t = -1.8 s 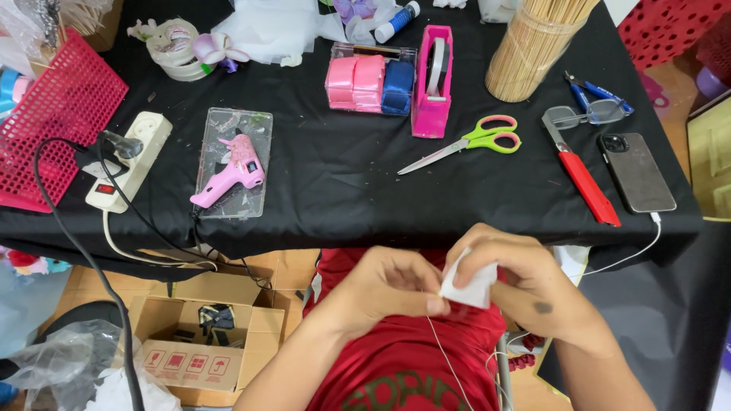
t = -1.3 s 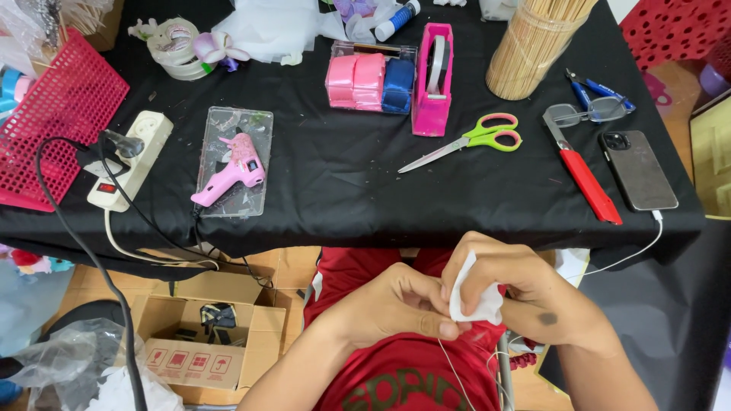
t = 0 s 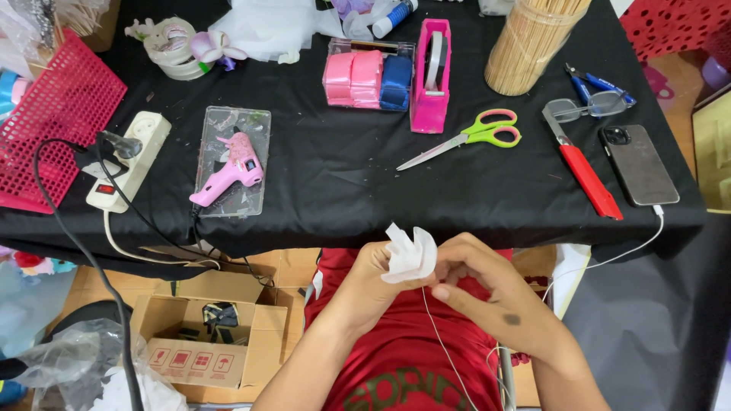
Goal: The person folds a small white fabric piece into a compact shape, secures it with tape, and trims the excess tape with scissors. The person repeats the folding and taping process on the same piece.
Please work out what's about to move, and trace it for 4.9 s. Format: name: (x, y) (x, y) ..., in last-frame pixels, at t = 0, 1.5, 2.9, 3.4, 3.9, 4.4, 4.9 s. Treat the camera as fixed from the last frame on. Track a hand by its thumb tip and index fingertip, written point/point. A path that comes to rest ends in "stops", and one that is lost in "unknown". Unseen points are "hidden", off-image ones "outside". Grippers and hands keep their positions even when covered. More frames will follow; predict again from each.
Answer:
small white fabric piece: (409, 255) (402, 241) (402, 260) (408, 290) (407, 240) (437, 236) (441, 250)
left hand: (434, 275)/(422, 280) (421, 273)/(415, 265) (419, 277)/(427, 258) (435, 295)/(399, 293) (428, 271)/(428, 270) (425, 269)/(428, 268) (420, 262)/(418, 261)
right hand: (435, 288)/(422, 269) (431, 270)/(426, 276) (437, 274)/(432, 273) (436, 286)/(432, 282) (440, 275)/(435, 274) (447, 274)/(438, 272) (433, 273)/(431, 252)

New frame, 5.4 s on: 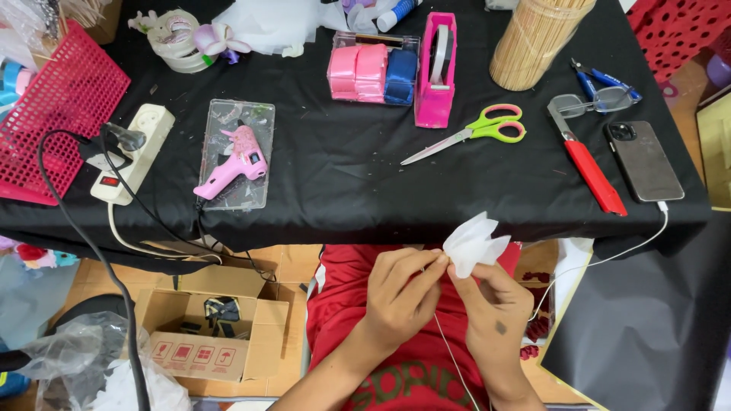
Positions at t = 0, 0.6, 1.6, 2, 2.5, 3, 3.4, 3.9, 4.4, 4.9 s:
small white fabric piece: (473, 244) (469, 229) (413, 266) (419, 271) (411, 297) (414, 301) (430, 289) (420, 304) (409, 296) (393, 284)
left hand: (432, 263)/(443, 259) (441, 280)/(456, 259) (434, 274)/(425, 272) (440, 298)/(441, 249) (431, 289)/(435, 305) (435, 302)/(429, 321) (458, 327)/(432, 273) (428, 289)/(430, 290) (428, 297)/(432, 305) (421, 290)/(427, 293)
right hand: (452, 269)/(452, 263) (453, 273)/(459, 260) (435, 290)/(445, 281) (448, 282)/(450, 284) (441, 293)/(439, 288) (445, 302)/(447, 302) (469, 286)/(471, 291) (450, 290)/(448, 294) (445, 301)/(442, 308) (439, 293)/(442, 301)

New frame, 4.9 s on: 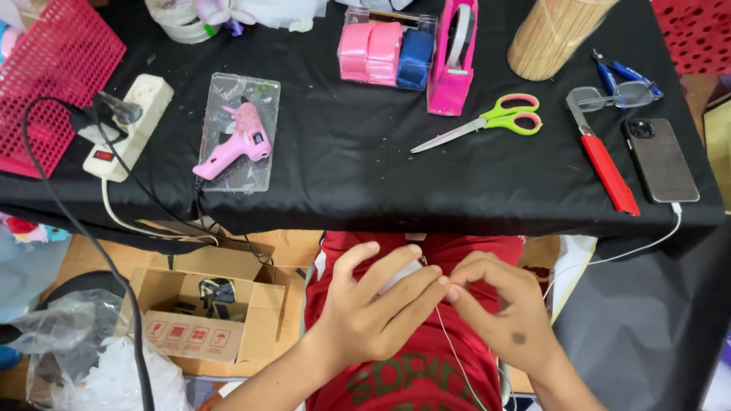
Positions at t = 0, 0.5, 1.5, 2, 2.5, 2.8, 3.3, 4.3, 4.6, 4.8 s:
small white fabric piece: (402, 275) (403, 276) (406, 278) (412, 324) (430, 274) (410, 268) (416, 325) (423, 291) (408, 284) (403, 275)
left hand: (434, 283)/(439, 286) (434, 281)/(429, 285) (436, 280)/(433, 286) (438, 316)/(435, 318) (436, 337)/(424, 287) (447, 292)/(448, 284) (438, 312)/(442, 316) (446, 270)/(441, 276) (438, 279)/(437, 283) (433, 274)/(435, 275)
right hand: (448, 286)/(451, 294) (451, 282)/(454, 288) (459, 294)/(449, 291) (453, 308)/(462, 312) (471, 278)/(476, 282) (456, 294)/(468, 310) (458, 310)/(459, 312) (460, 283)/(463, 284) (452, 276)/(455, 281) (448, 269)/(453, 274)

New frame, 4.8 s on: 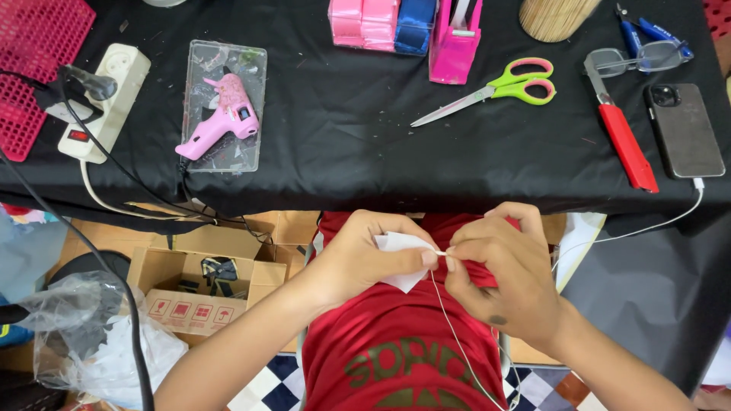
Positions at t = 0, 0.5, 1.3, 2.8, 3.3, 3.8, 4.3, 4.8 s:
small white fabric piece: (404, 258) (394, 228) (442, 67) (427, 81) (429, 84) (428, 82) (422, 88) (422, 119)
pink tape dispenser: (455, 29) (455, 29) (455, 29) (455, 29) (455, 29) (455, 29) (471, 15) (454, 14)
strip of clear tape: hidden hidden hidden (462, 62) (461, 66) (461, 65) (470, 74) (489, 116)
left hand: (436, 257)/(438, 257) (415, 234)/(425, 222) (462, 65)/(466, 68) (449, 79)/(453, 82) (450, 84)/(452, 91) (439, 86)/(448, 86) (435, 91)/(444, 85) (436, 111)/(442, 106)
right hand: (452, 251)/(457, 257) (440, 231)/(443, 229) (468, 22)/(473, 35) (457, 101)/(447, 90) (460, 113)/(447, 93) (454, 83)/(448, 96) (472, 80)/(476, 93) (481, 124)/(468, 136)

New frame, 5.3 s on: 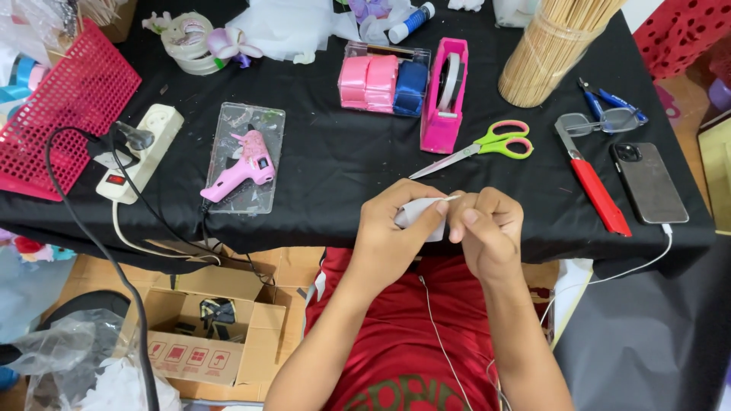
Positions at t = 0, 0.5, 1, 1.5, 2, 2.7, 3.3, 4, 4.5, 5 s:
small white fabric piece: (420, 217) (420, 216) (419, 221) (415, 222) (414, 228) (419, 234) (413, 242) (462, 250) (422, 250) (435, 264)
strip of clear tape: (457, 207) (454, 206) (453, 205) (444, 202) (445, 209) (442, 212) (442, 228) (454, 225) hidden hidden
left hand: (443, 204)/(448, 200) (442, 202)/(446, 197) (442, 207)/(445, 203) (434, 207)/(436, 201) (436, 215)/(438, 208) (440, 223)/(440, 213) (434, 226)/(433, 231) (460, 262)/(455, 257) (446, 255)/(445, 253) (457, 253)/(454, 256)
right hand: (465, 210)/(486, 233) (463, 211)/(480, 232) (451, 212)/(476, 237) (444, 207)/(475, 235) (441, 213)/(471, 237) (442, 208)/(461, 235) (441, 244)/(456, 252) (485, 231)/(442, 255) (459, 245)/(452, 242) (458, 262)/(459, 255)

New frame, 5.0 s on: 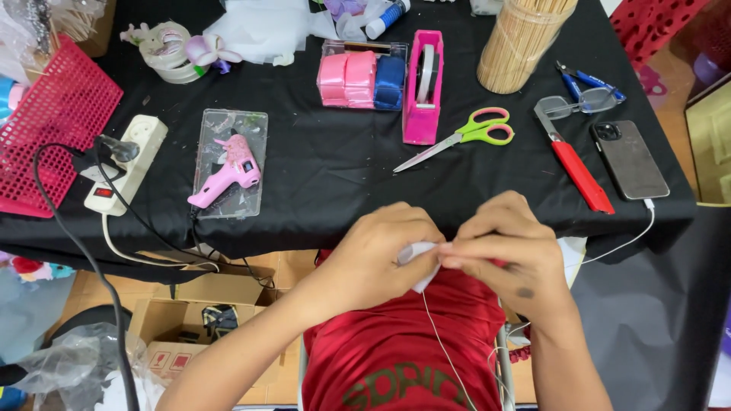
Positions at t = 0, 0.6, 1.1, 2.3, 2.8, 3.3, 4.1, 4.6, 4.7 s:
small white fabric piece: (419, 263) (429, 265) (422, 267) (461, 269) (445, 281) (435, 268) (424, 270) (420, 250) (420, 241)
strip of clear tape: hidden (466, 269) (461, 251) (472, 270) (481, 276) (472, 271) (460, 268) (456, 263) hidden
left hand: (440, 249)/(438, 253) (428, 241)/(427, 258) (445, 250)/(442, 257) (461, 278)/(457, 268) (469, 275)/(466, 280) (455, 256)/(414, 267) (447, 266)/(447, 263) (439, 264)/(426, 211) (443, 276)/(453, 256)
right hand: (441, 259)/(442, 252) (555, 248)/(495, 236) (456, 257)/(457, 253) (471, 272)/(467, 278) (475, 281)/(478, 272) (471, 271)/(478, 271) (455, 272)/(460, 272) stops

